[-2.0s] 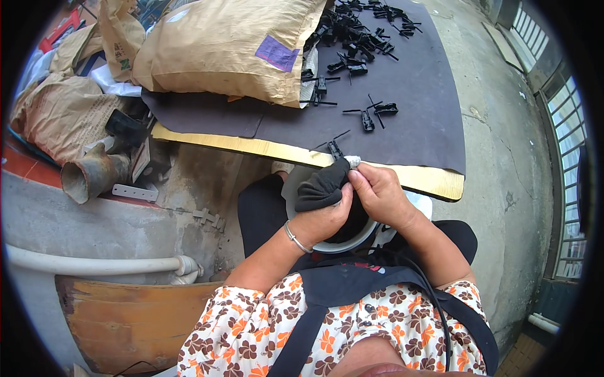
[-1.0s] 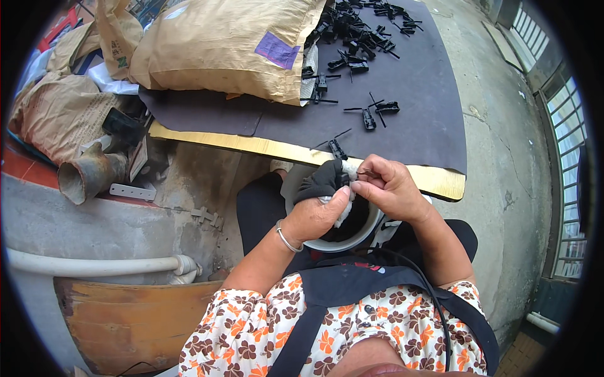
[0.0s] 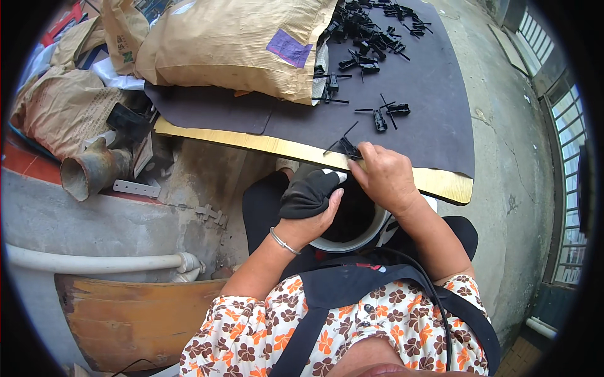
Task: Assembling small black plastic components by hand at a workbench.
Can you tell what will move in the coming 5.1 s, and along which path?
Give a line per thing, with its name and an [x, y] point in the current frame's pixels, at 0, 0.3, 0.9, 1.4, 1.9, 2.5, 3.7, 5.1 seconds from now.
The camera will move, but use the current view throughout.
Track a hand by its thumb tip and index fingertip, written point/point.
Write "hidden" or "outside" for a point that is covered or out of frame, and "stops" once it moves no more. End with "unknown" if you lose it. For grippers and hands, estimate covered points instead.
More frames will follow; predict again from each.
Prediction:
small metal trimming blade: [365, 181] [363, 183] [369, 167] hidden hidden [367, 178] [405, 141] hidden
black plastic part with sprue: [348, 148] [352, 185] [357, 174] hidden hidden [357, 181] hidden hidden
black plastic part with sprue: [397, 110] [397, 110] [397, 110] [397, 110] [397, 110] [397, 110] [412, 112] hidden
left hand: [340, 190]/[342, 176] [345, 193]/[350, 167] [364, 185]/[364, 161] [357, 188]/[361, 166] [355, 187]/[357, 163] [361, 191]/[368, 174] [356, 167]/[350, 140] [362, 188]/[363, 161]
right hand: [355, 163]/[364, 151] [362, 195]/[365, 179] [367, 170]/[375, 177] [361, 180]/[366, 189] [359, 178]/[363, 190] [363, 186]/[365, 189] [410, 143]/[416, 147] [362, 179]/[366, 187]

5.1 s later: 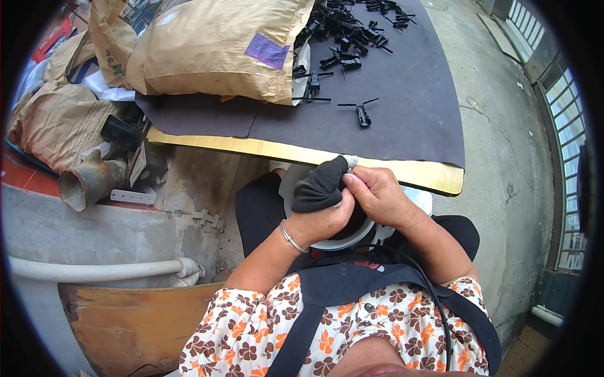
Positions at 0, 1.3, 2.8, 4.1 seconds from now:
black plastic part with sprue: [362, 115] [362, 115] [349, 171] [334, 160]
left hand: [348, 186]/[347, 158] [338, 185]/[339, 168] [349, 178]/[354, 155] [338, 171]/[336, 147]
right hand: [347, 176]/[353, 184] [343, 177]/[354, 186] [351, 189]/[357, 186] [361, 181]/[359, 175]

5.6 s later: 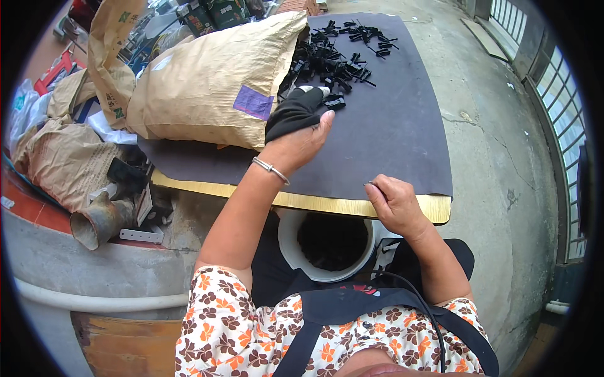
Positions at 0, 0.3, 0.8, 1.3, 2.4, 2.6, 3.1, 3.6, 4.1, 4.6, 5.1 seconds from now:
small metal trimming blade: [370, 184] [360, 212] [358, 212] [397, 151] [388, 172] [375, 186] [342, 221] [350, 213] [352, 216] [355, 218] [347, 215]
bunch of black plastic parts: [330, 66] [334, 74] [340, 87] [356, 129] [338, 137] stops
black plastic part with sprue: hidden hidden hidden hidden [344, 185] [342, 182] [321, 208] [319, 207] [317, 207] [315, 206] [332, 218]
left hand: [331, 112]/[322, 92] [336, 42]/[319, 47] [349, 83]/[335, 78] [359, 139]/[362, 128] [346, 123]/[350, 103] [314, 201]/[315, 187] [316, 209]/[329, 202] [346, 233]/[350, 215] [339, 225]/[339, 203] [322, 214]/[316, 189] [338, 226]/[344, 216]
right hand: [369, 187]/[376, 191] [359, 215]/[366, 214] [358, 216]/[364, 214] [393, 154]/[398, 154] [383, 178]/[386, 165] [347, 204]/[358, 192] [341, 223]/[345, 219] [339, 221]/[353, 223] [341, 218]/[350, 223] [353, 223]/[355, 220] [348, 220]/[358, 224]

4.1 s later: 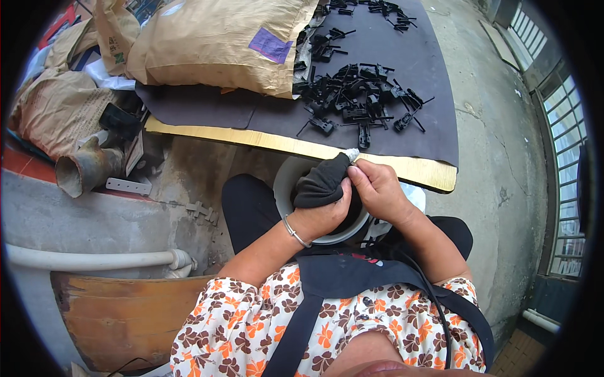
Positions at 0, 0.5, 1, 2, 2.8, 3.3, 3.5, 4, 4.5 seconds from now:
black plastic part with sprue: [325, 156] [323, 155] [340, 169] hidden hidden hidden hidden hidden hidden
black plastic part with sprue: [363, 135] [363, 135] [363, 135] [365, 174] [354, 162] [352, 161] [338, 150] [347, 165] [340, 171]
left hand: [346, 179]/[348, 155] [330, 164]/[325, 139] [344, 179]/[351, 170] [343, 174]/[351, 155] [354, 176]/[358, 153] [354, 167]/[355, 142] [339, 162]/[343, 141] [352, 177]/[357, 159] [345, 181]/[345, 163]
right hand: [349, 170]/[356, 178] [361, 178]/[362, 175] [357, 172]/[365, 180] [370, 185]/[376, 174] [361, 164]/[371, 172] [360, 159]/[363, 168] [361, 180]/[361, 171] [359, 171]/[367, 170] [346, 174]/[357, 180]

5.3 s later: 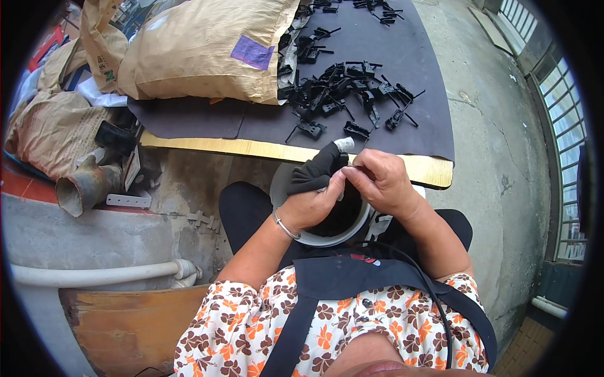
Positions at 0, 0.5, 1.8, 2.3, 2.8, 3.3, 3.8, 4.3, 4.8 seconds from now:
small metal trimming blade: hidden hidden [355, 170] [359, 156] [362, 144] [361, 179] [358, 164] hidden hidden
black plastic part with sprue: [343, 163] [342, 162] hidden [337, 174] hidden hidden hidden hidden hidden
black plastic part with sprue: [356, 130] [356, 130] [356, 130] [356, 130] [348, 137] [331, 163] [346, 172] [343, 167] [330, 167]
left hand: [342, 178]/[342, 152] [341, 174]/[344, 147] [345, 192]/[359, 177] [342, 180]/[346, 163] [326, 172]/[324, 154] [340, 163]/[335, 150] [349, 182]/[354, 158] [343, 177]/[347, 154] [340, 174]/[337, 150]
right hand: [345, 172]/[359, 170] [347, 167]/[355, 175] [347, 179]/[354, 167] [345, 174]/[355, 181] [371, 143]/[367, 137] [355, 182]/[359, 174] [347, 172]/[364, 171] [351, 169]/[357, 175] [348, 167]/[350, 173]

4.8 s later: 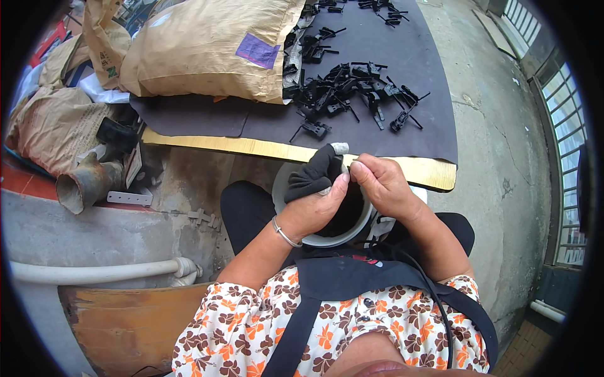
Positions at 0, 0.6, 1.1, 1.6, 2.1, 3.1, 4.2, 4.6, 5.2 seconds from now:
small metal trimming blade: hidden [356, 169] hidden hidden hidden hidden [327, 168] hidden hidden
black plastic part with sprue: [315, 129] [315, 129] [315, 129] [317, 130] [315, 166] hidden [313, 171] [310, 170] hidden
black plastic part with sprue: hidden hidden hidden hidden [313, 115] [313, 115] [313, 115] [313, 115] [327, 116]
left hand: [344, 174]/[342, 150] [346, 180]/[352, 168] [336, 182]/[340, 177] [318, 184]/[318, 170] [317, 171]/[330, 161] [321, 174]/[321, 154] [320, 182]/[327, 165] [317, 178]/[321, 165] [305, 168]/[310, 161]
right hand: [352, 167]/[354, 174] [351, 178]/[359, 174] [334, 172]/[344, 178] [323, 142]/[331, 127] [337, 178]/[324, 160] [323, 166]/[331, 174] [326, 176]/[333, 174] [317, 172]/[330, 178] [330, 121]/[327, 102]

